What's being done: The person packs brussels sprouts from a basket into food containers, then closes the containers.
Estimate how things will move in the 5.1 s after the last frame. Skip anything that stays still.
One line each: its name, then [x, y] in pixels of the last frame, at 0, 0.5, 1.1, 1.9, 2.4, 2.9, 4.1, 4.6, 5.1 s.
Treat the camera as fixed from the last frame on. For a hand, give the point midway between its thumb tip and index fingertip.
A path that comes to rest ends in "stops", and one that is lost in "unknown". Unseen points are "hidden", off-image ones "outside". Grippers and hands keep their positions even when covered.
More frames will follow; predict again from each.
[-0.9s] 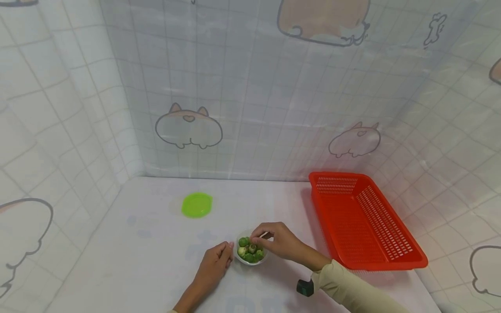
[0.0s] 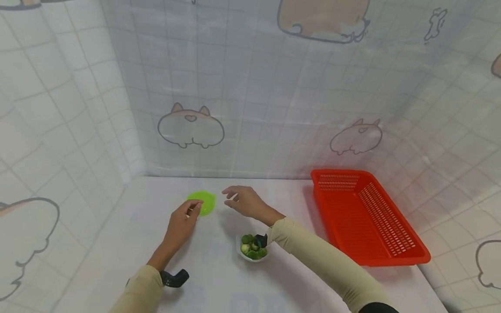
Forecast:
round green plastic lid: [202, 203] [202, 203] [200, 203] [200, 203] [206, 199] [230, 200] [259, 238] stops
left hand: [193, 206] [176, 196] [177, 200] [179, 200] [185, 196] [207, 199] [235, 236] [235, 239] [233, 246]
right hand: [215, 200] [208, 196] [207, 201] [207, 201] [214, 194] [237, 197] [265, 233] [264, 235] [263, 237]

